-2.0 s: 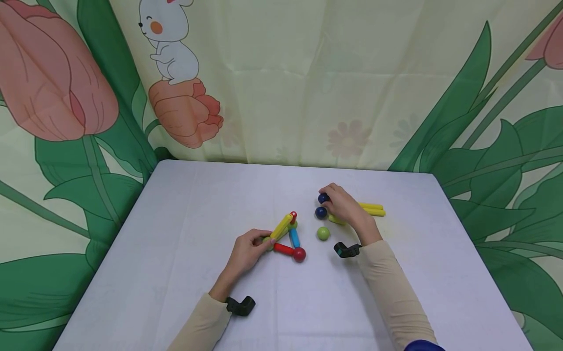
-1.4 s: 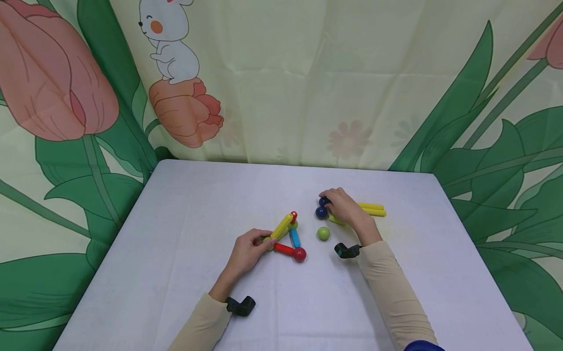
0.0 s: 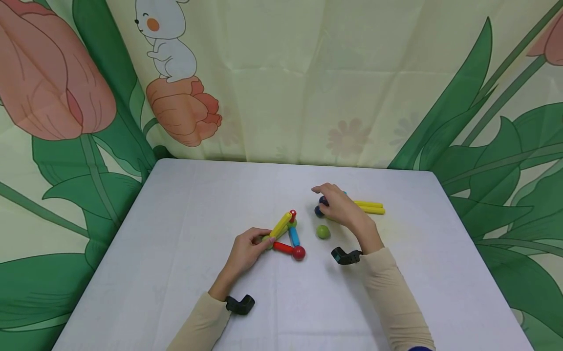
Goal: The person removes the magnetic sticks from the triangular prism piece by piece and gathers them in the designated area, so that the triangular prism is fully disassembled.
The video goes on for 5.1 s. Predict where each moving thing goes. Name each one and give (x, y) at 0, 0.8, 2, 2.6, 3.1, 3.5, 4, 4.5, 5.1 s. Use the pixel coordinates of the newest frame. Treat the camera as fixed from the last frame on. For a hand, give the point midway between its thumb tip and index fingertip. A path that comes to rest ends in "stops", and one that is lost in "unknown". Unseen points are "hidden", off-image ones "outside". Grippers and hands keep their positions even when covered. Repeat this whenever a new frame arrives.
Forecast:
short red magnetic stick: (292, 214) (293, 214) (292, 212) (300, 206) (311, 202) (322, 205) (333, 215) (336, 226) (336, 224)
right hand: (319, 199) (294, 220) (292, 217) (299, 210) (314, 207) (326, 209) (337, 219) (340, 229) (341, 227)

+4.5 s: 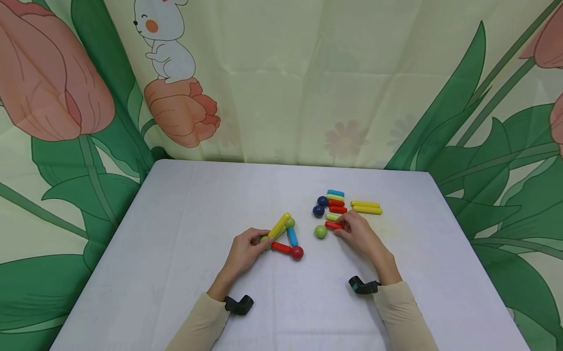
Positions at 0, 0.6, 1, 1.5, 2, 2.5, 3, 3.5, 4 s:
right hand: (338, 229) (339, 226) (341, 222) (340, 214) (310, 212) (284, 224) (278, 238) (274, 241) (274, 241)

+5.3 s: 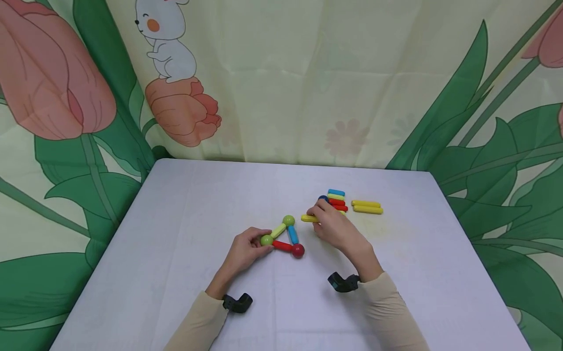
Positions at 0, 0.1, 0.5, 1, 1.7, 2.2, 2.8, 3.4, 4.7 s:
long yellow magnetic stick: (312, 218) (320, 217) (340, 214) (358, 216) (365, 216) (365, 214) (371, 215) stops
green magnetic ball: (289, 221) (289, 221) (289, 221) (289, 221) (289, 221) (289, 221) (289, 221) (291, 222) (296, 232)
red magnetic ball: (298, 251) (298, 251) (298, 251) (298, 251) (298, 251) (298, 251) (298, 251) (297, 253) (283, 261)
right hand: (313, 223) (321, 221) (342, 218) (359, 219) (368, 217) (367, 214) (342, 210) (306, 221) (294, 236)

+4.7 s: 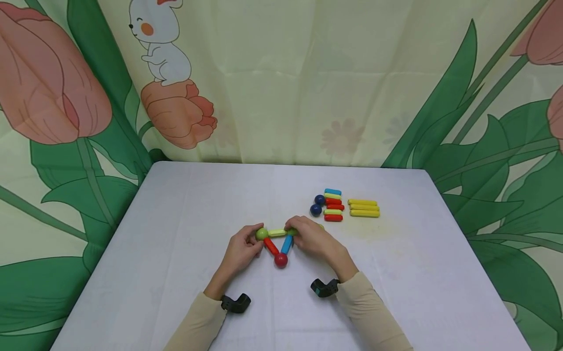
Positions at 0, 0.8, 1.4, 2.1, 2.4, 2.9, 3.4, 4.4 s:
green magnetic ball: (292, 231) (294, 232) (295, 236) (294, 237) (297, 232) (311, 222) (323, 218) (320, 219)
short blue magnetic stick: (287, 244) (285, 244) (283, 245) (277, 246) stops
red magnetic ball: (281, 260) (280, 259) (273, 256) (261, 252) stops
short red magnetic stick: (271, 247) (271, 246) (269, 244) (266, 238) stops
green magnetic ball: (262, 234) (263, 232) (267, 229) (270, 224) stops
left hand: (265, 235) (264, 234) (274, 244) (268, 251) stops
right hand: (291, 236) (291, 235) (292, 238) (292, 238) (295, 233) (309, 223) (323, 217) (323, 217)

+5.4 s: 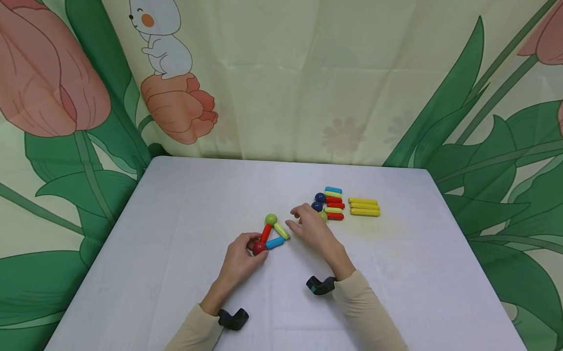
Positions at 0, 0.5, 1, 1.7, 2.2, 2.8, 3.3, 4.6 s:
short light green magnetic stick: (281, 231) (279, 227) (279, 226) (282, 225) (285, 218) (296, 221) (327, 220) (334, 223)
right hand: (292, 220) (279, 229) (279, 227) (280, 225) (282, 218) (295, 221) (327, 222) (338, 223)

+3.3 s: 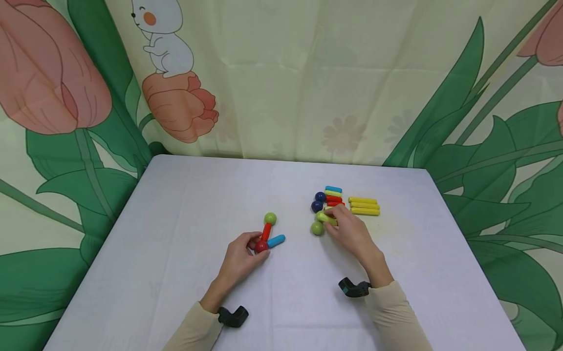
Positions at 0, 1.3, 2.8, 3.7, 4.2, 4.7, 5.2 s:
short blue magnetic stick: (276, 241) (276, 241) (275, 243) (283, 241) (298, 233) (332, 230) (339, 234)
right hand: (327, 221) (338, 222) (272, 247) (279, 243) (297, 236) (330, 232) (339, 236)

